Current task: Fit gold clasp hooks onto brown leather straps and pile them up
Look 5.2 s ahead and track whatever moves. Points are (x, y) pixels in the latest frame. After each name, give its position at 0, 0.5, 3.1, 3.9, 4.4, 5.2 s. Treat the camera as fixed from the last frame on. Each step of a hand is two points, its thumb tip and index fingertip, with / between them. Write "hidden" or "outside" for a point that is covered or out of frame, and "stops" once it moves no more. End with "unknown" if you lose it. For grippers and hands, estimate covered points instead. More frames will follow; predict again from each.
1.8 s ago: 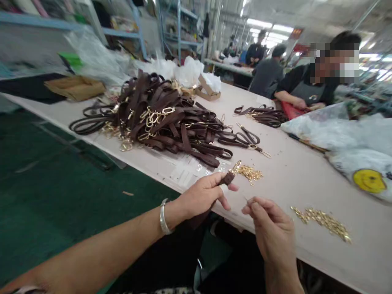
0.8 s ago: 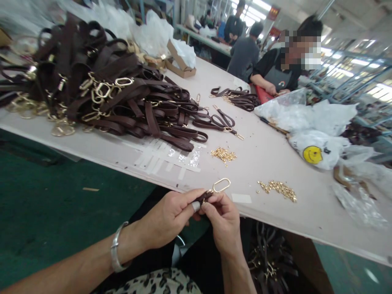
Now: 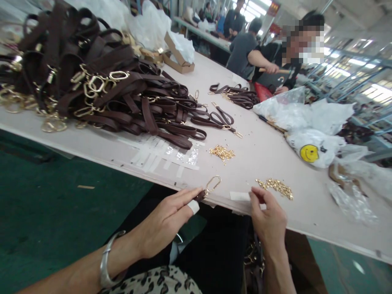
brown leather strap with gold clasp: hidden hidden (151, 113) (156, 177) (188, 185) (196, 196)
left hand: (197, 203)/(209, 189) (200, 209)/(203, 200) (153, 111)/(150, 100) (160, 162)/(174, 164) (188, 193)/(200, 189) (190, 206)/(206, 189)
right hand: (251, 194)/(252, 190) (259, 190)/(257, 185) (239, 201)/(239, 187) (213, 182)/(212, 180) (197, 194)/(199, 189) (199, 197)/(204, 198)

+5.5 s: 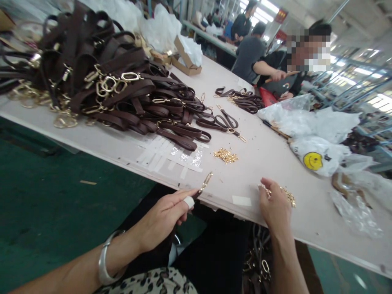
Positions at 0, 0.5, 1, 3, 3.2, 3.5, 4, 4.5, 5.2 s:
brown leather strap with gold clasp: (183, 142) (183, 142) (183, 142) (185, 145) (182, 153) (163, 174) (178, 187) (192, 197) (195, 206)
left hand: (192, 201)/(201, 191) (197, 213)/(201, 198) (197, 205)/(200, 199) (180, 137)/(173, 136) (179, 143)/(174, 146) (167, 166)/(165, 164) (173, 199)/(188, 179) (184, 211)/(202, 190) (190, 215)/(203, 197)
right hand: (260, 187)/(259, 181) (251, 189)/(253, 187) (202, 204)/(205, 202) unknown

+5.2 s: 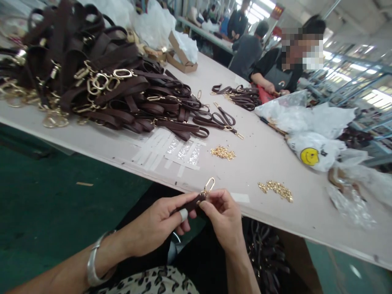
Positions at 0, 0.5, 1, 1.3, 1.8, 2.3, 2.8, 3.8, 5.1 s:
brown leather strap with gold clasp: (194, 203) (191, 194) (190, 197) (191, 197) (191, 200) (207, 197) (211, 191) (201, 198) hidden
brown leather strap with gold clasp: (178, 131) (178, 131) (178, 131) (178, 131) (178, 131) (178, 131) (178, 131) (178, 131) (176, 144)
left hand: (188, 212)/(201, 194) (189, 201)/(196, 191) (194, 207)/(195, 201) (193, 206)/(196, 200) (194, 209)/(196, 202) (210, 204)/(207, 199) (213, 198)/(215, 195) (195, 206)/(206, 203) (165, 129)/(170, 131)
right hand: (205, 200)/(209, 198) (264, 193)/(260, 189) (269, 200)/(267, 195) (261, 194)/(258, 191) (266, 199)/(267, 190) (267, 202)/(265, 194) (260, 194)/(258, 188) (209, 206)/(211, 204) unknown

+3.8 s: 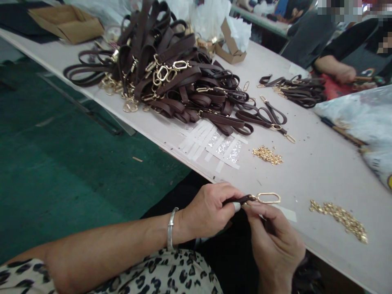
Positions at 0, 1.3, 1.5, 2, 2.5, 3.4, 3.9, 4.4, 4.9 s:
brown leather strap with gold clasp: (221, 127) (217, 137) (209, 150) (208, 163) (218, 169) (225, 183) (228, 187) (229, 195) (222, 187)
left hand: (234, 206)/(247, 206) (210, 120)/(214, 122) (213, 130)/(213, 132) (213, 167)/(215, 152) (216, 178)/(221, 170) (226, 192)/(237, 179) (228, 196)/(241, 182) (224, 204)/(240, 193) (221, 192)/(225, 184)

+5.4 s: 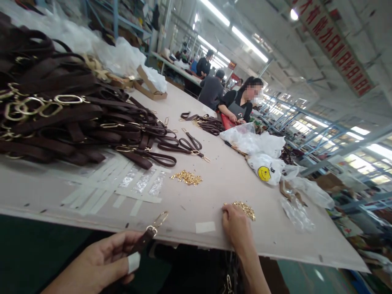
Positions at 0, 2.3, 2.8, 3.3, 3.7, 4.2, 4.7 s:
brown leather strap with gold clasp: (140, 160) (122, 175) (113, 213) (110, 189) (125, 222) (127, 234) (139, 245)
left hand: (146, 251)/(149, 239) (131, 197)/(137, 197) (113, 210)/(108, 191) (90, 199)/(103, 186) (121, 236)/(138, 217) (121, 251)/(143, 238) (127, 263)/(155, 234)
right hand: (229, 212)/(223, 210) (205, 235)/(206, 222) (162, 193)/(171, 181) (171, 191)/(173, 186) (131, 228)/(138, 220) (129, 241)/(133, 237) (137, 250)/(147, 251)

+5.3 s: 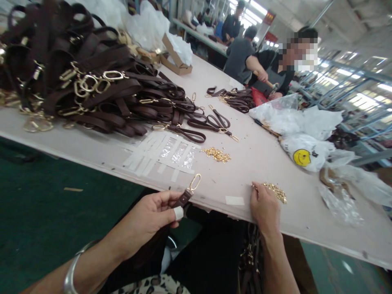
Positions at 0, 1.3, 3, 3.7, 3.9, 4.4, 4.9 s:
brown leather strap with gold clasp: (190, 135) (190, 135) (192, 144) (167, 158) (173, 177) (181, 194) (184, 211)
left hand: (187, 212)/(191, 197) (181, 206)/(188, 202) (177, 138)/(176, 141) (159, 164)/(166, 154) (171, 189)/(182, 177) (176, 204)/(193, 192) (179, 224)/(198, 206)
right hand: (254, 190)/(252, 184) (188, 208)/(190, 207) (244, 215)/(246, 201) (203, 167)/(204, 164) (190, 184)/(193, 180) (186, 196)/(186, 194) (187, 212)/(196, 209)

